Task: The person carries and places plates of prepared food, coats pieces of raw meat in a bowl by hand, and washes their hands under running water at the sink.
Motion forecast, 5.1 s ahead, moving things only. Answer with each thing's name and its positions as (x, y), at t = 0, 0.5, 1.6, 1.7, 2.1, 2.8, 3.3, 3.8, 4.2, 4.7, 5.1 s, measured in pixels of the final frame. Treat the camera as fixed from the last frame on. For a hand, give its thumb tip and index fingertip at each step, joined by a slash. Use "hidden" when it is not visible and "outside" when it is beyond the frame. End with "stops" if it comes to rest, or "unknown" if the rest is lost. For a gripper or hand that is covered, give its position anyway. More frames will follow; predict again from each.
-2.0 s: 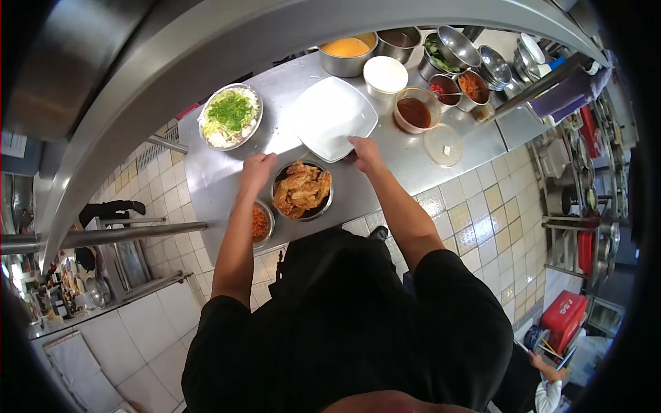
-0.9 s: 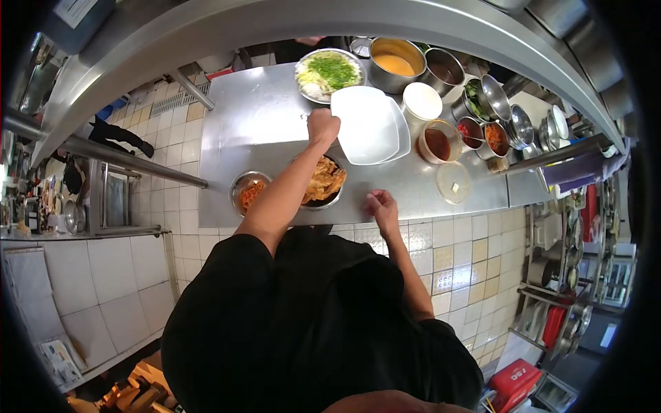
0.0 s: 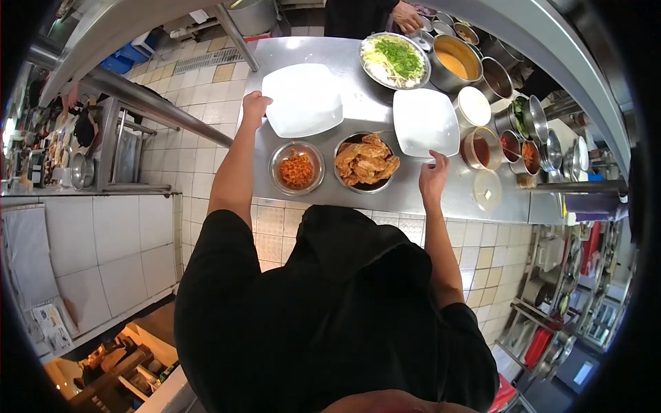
steel bowl with starch residue: hidden hidden hidden hidden hidden hidden (615, 243) (615, 243) (615, 243) (613, 227) (614, 240)
left hand: (271, 100)/(265, 102) (318, 146)/(312, 128) (556, 252)/(558, 239) (586, 236)/(586, 227) (549, 284)/(553, 277) (536, 244)/(535, 245) (571, 255)/(568, 254) (591, 284)/(590, 282) (613, 259)/(610, 253) (614, 225)/(613, 222) (614, 238)/(613, 238)
right hand: (426, 162)/(431, 153) (424, 176)/(434, 164) (474, 294)/(476, 289) (487, 294)/(487, 290) (536, 272)/(534, 267) (572, 293)/(571, 289) (569, 302)/(568, 300) (553, 331)/(552, 330) (551, 333)/(550, 335) (554, 359)/(553, 358) (559, 379)/(558, 379)

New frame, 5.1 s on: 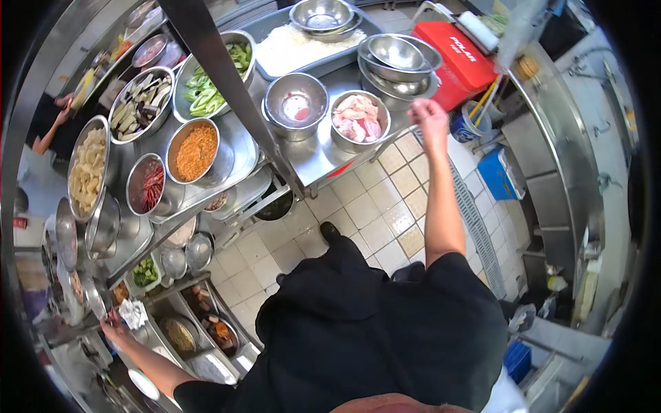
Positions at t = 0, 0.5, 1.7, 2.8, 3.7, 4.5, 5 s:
steel mixing bowl: (395, 53) (399, 51) (302, 198) (342, 160) (348, 164) (348, 166) (342, 172)
steel bowl with starch residue: (97, 298) (94, 301) (93, 282) (93, 282) (93, 282) (93, 282) hidden
raw chicken wings: (357, 118) (357, 118) (352, 119) (353, 117) (345, 166) (346, 169) (340, 175)
left hand: (102, 314)/(105, 314) (101, 327)/(102, 324) (295, 224)/(290, 211) (337, 180)/(326, 170) (344, 187)/(336, 175) (344, 189)/(336, 177) (341, 197)/(330, 182)
right hand: (417, 102)/(414, 103) (412, 56)/(416, 52) (358, 120)/(361, 119) (364, 115)/(360, 113) (368, 117)/(352, 107) (355, 160)/(347, 153) (358, 155)/(352, 142)

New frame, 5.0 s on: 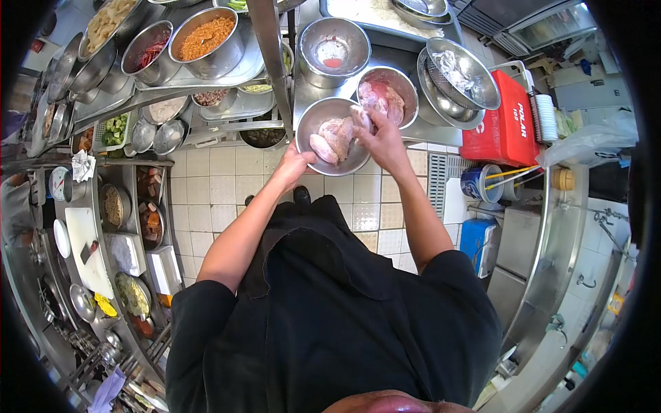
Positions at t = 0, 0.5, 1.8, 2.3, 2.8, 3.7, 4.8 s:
steel mixing bowl: (334, 136) (322, 137) (320, 146) (327, 142) (313, 142) (288, 146) (236, 167)
raw chicken wings: (333, 139) (319, 140) (316, 150) (324, 147) (310, 145) (280, 147) (233, 172)
left hand: (316, 158)/(316, 139) (306, 160)/(306, 145) (303, 170)/(301, 151) (311, 163)/(312, 150) (296, 166)/(294, 151) (274, 166)/(269, 142) (232, 191)/(231, 175)
right hand: (357, 129)/(361, 114) (362, 102)/(364, 97) (372, 81)/(378, 82) (376, 103)/(371, 95) (374, 101)/(374, 100) (287, 158)/(286, 148) (245, 161)/(238, 142)

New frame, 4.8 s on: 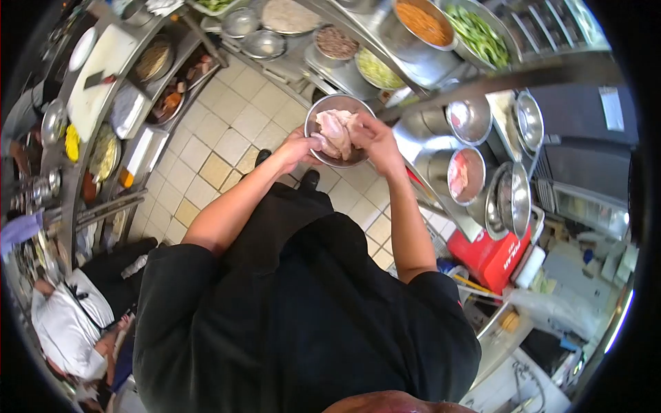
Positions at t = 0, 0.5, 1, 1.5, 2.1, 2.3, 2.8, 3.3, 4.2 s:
steel mixing bowl: (340, 130) (174, 129) (127, 180) (124, 170) (119, 152) (122, 147) (123, 145) (124, 154) (110, 135)
raw chicken wings: (337, 132) (181, 129) (132, 180) (129, 170) (125, 153) (127, 147) (138, 146) (129, 155) hidden
left hand: (320, 146)/(326, 131) (170, 148)/(170, 135) (133, 193)/(130, 190) (129, 182)/(129, 179) (123, 164)/(124, 163) (126, 159)/(127, 158) (126, 156)/(127, 155) (128, 165)/(126, 164) (109, 147)/(110, 142)
right hand: (358, 134)/(361, 114) (204, 100)/(206, 94) (122, 130)/(121, 125) (128, 117)/(126, 113) (123, 106)/(123, 102) (122, 120)/(123, 115) (133, 148)/(132, 143) (122, 129)/(123, 124) (109, 148)/(111, 141)

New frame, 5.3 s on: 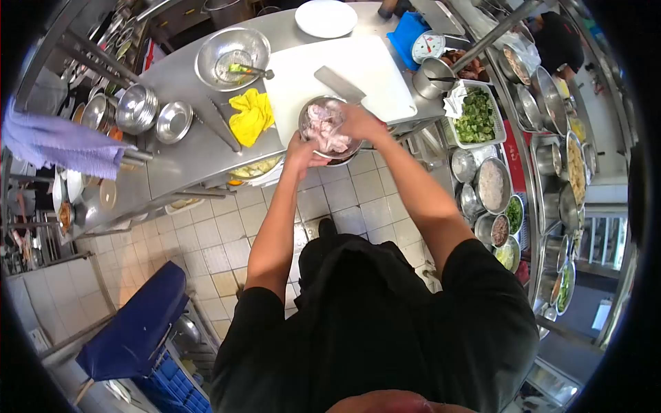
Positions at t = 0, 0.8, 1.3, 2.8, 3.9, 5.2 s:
steel mixing bowl: (330, 128) (326, 112) (329, 101) stops
steel bowl with starch residue: (528, 107) (528, 107) (528, 107) (533, 109) (520, 91) (445, 16)
raw chicken wings: (326, 126) (323, 117) (331, 105) stops
raw pink meat slices: hidden (551, 108) (551, 108) (522, 113) (509, 95) (439, 18)
left hand: (318, 143)/(312, 132) (312, 134)/(309, 120) (290, 126)/(272, 127) (525, 103)/(522, 102) (506, 87)/(505, 84) (440, 21)/(435, 23)
right hand: (327, 131)/(328, 114) (328, 123)/(327, 115) (532, 68)/(533, 59) (547, 101)/(546, 93) (537, 90)/(537, 89) (548, 103)/(545, 98)

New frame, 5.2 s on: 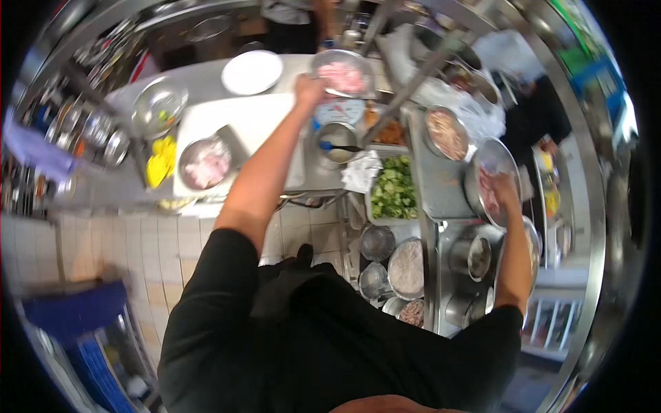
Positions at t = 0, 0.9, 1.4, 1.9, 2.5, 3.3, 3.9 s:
steel mixing bowl: (205, 163) (201, 164) (125, 209) (47, 270) (24, 242) (15, 215) (13, 201)
steel bowl with starch residue: (342, 74) (287, 227) (131, 200) (46, 229) (24, 228) (15, 200) (15, 180)
raw chicken wings: (208, 165) (204, 169) (128, 212) (49, 271) (25, 242) (16, 216) (14, 202)
raw pink meat slices: (342, 76) (288, 228) (137, 202) (37, 235) (17, 232) (12, 204) (12, 182)
left hand: (333, 81)/(329, 84) (190, 184)/(192, 186) (114, 223)/(117, 222) (54, 282)/(54, 281) (28, 251)/(29, 250) (16, 221)/(17, 223) (14, 205)/(15, 207)
right hand: (495, 182)/(492, 175) (306, 243)/(303, 240) (153, 208)/(155, 199) (54, 221)/(56, 219) (29, 223)/(31, 222) (20, 199)/(20, 198) (18, 179)/(20, 177)

